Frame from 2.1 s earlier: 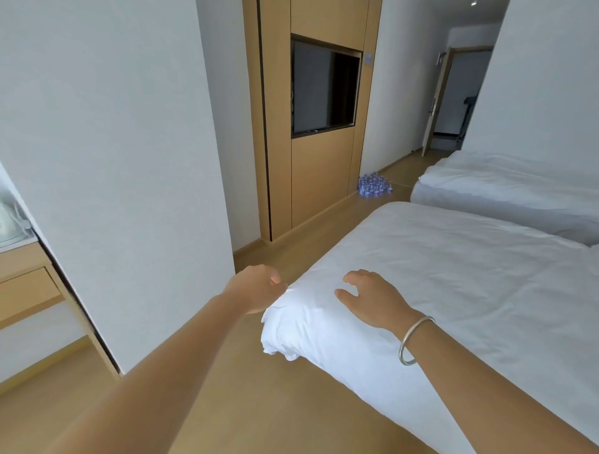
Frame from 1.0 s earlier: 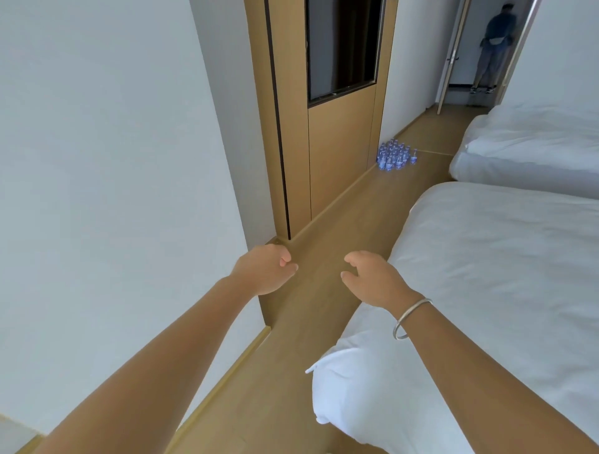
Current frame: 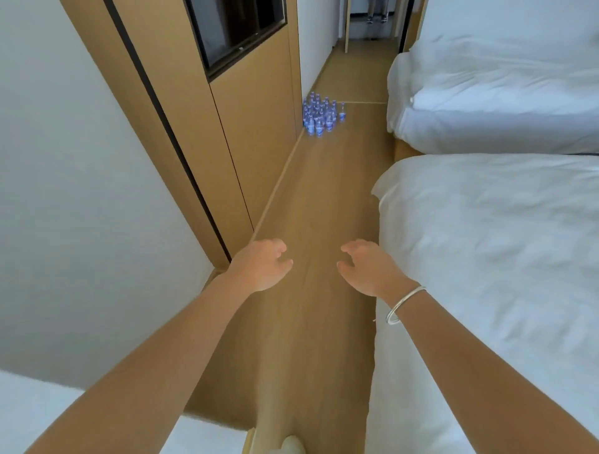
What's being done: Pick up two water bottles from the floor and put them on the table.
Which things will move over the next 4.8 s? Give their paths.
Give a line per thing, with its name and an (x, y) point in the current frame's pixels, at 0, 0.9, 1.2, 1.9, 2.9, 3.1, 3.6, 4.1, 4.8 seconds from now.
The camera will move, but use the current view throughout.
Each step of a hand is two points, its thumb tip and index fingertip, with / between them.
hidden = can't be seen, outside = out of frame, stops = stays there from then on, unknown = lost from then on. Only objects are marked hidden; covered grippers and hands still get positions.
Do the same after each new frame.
left hand: (290, 255)/(284, 243) (317, 124)/(313, 125) (321, 106)/(318, 107) (323, 71)/(321, 73) (335, 52)/(334, 55) (331, 51)/(330, 52) (326, 53)/(324, 53) (323, 85)/(320, 87) (323, 126)/(315, 128)
right hand: (341, 259)/(342, 247) (350, 124)/(351, 124) (350, 105)/(351, 106) (342, 72)/(344, 73) (352, 50)/(352, 51) (347, 48)/(348, 49) (341, 51)/(341, 53) (335, 78)/(335, 81) (329, 121)/(331, 119)

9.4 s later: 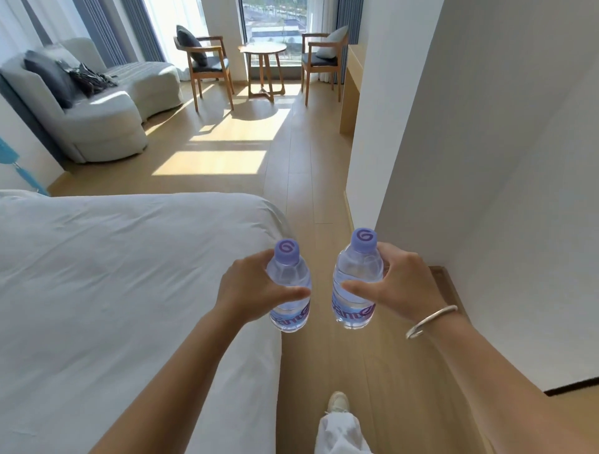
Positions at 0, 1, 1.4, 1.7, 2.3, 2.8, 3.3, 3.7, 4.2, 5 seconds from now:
small water bottle with blue cap: (289, 286) (288, 111) (286, 83) (297, 70) (304, 52) (309, 33) (334, 32) (360, 29) (385, 31) (398, 39)
small water bottle with blue cap: (358, 279) (320, 109) (315, 85) (319, 73) (323, 54) (323, 39) (347, 34) (371, 29) (391, 32) (400, 38)
left hand: (311, 288)/(294, 258) (297, 108)/(291, 104) (293, 82)/(288, 77) (303, 68)/(299, 66) (309, 49)/(306, 50) (313, 33)/(312, 30) (338, 29)/(338, 30) (363, 29)/(364, 26) (385, 30)/(390, 31) (398, 38)/(404, 37)
right hand: (342, 280)/(358, 260) (313, 106)/(320, 100) (308, 82)/(315, 77) (314, 69)/(319, 68) (319, 52)/(323, 48) (320, 39)/(323, 33) (344, 32)/(348, 29) (367, 28)/(372, 26) (388, 32)/(394, 27) (397, 39)/(404, 33)

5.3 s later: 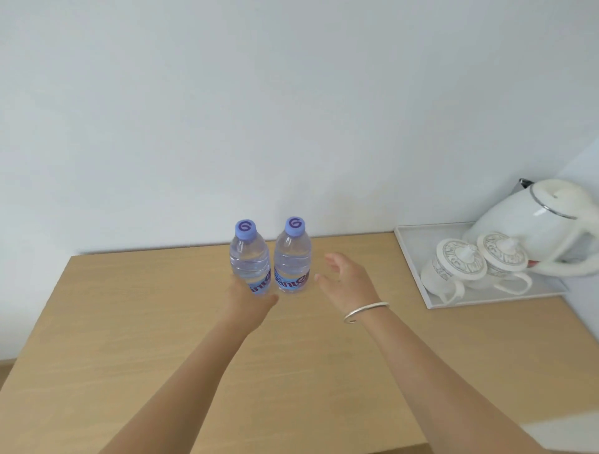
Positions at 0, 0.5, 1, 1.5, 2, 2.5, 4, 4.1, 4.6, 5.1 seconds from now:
left hand: (274, 295)/(254, 283) (495, 404)/(472, 368) outside outside outside outside outside outside outside outside
right hand: (316, 276)/(324, 253) (542, 415)/(538, 390) outside outside outside outside outside outside outside outside

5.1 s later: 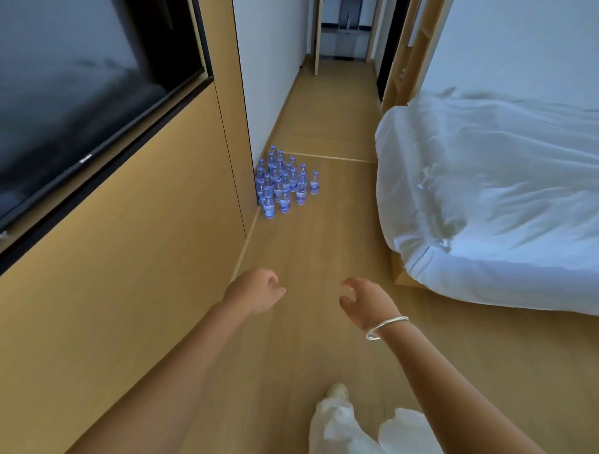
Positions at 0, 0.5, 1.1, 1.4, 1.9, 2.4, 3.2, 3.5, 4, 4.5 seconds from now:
small water bottle with blue cap: (269, 207) (269, 207) (269, 207) (269, 207) (269, 207) (270, 205) (259, 143) (248, 133) (280, 204) (357, 345)
small water bottle with blue cap: (285, 202) (285, 202) (285, 202) (285, 202) (285, 202) (284, 200) (268, 139) (253, 127) (261, 182) (295, 298)
left hand: (283, 286)/(275, 283) (293, 183)/(287, 187) (279, 141)/(275, 143) (271, 142)/(267, 145) (272, 201)/(260, 199) (276, 207)/(269, 204) (269, 143)/(260, 142) (257, 128)/(242, 133) (286, 189)/(270, 212) (345, 318)/(355, 373)
right hand: (342, 293)/(341, 280) (336, 185)/(335, 182) (306, 140)/(305, 141) (295, 142)/(296, 143) (284, 191)/(290, 190) (280, 199)/(283, 196) (267, 135)/(263, 132) (254, 124)/(248, 121) (277, 181)/(257, 170) (317, 281)/(290, 298)

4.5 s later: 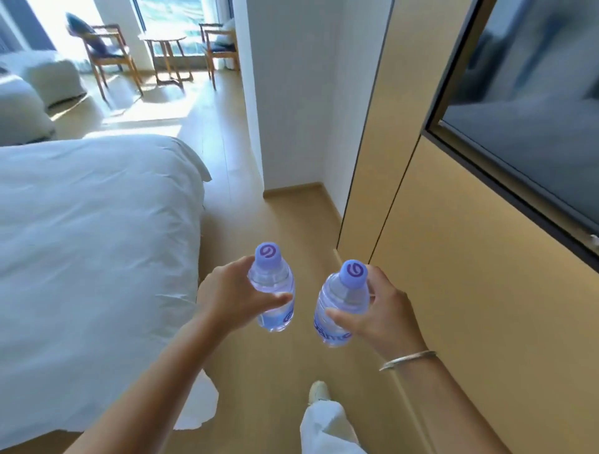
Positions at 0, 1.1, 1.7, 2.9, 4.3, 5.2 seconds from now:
small water bottle with blue cap: (272, 287) (187, 117) (191, 80) (181, 35) (208, 13) (248, 17)
small water bottle with blue cap: (342, 303) (219, 116) (216, 83) (198, 37) (218, 17) (253, 18)
left hand: (289, 293)/(270, 275) (196, 114)/(185, 113) (199, 80)/(191, 77) (185, 36)/(180, 33) (211, 13)/(210, 12) (249, 16)/(251, 17)
right hand: (329, 315)/(344, 280) (212, 115)/(214, 100) (208, 79)/(212, 71) (193, 33)/(196, 27) (214, 15)/(218, 11) (249, 16)/(253, 12)

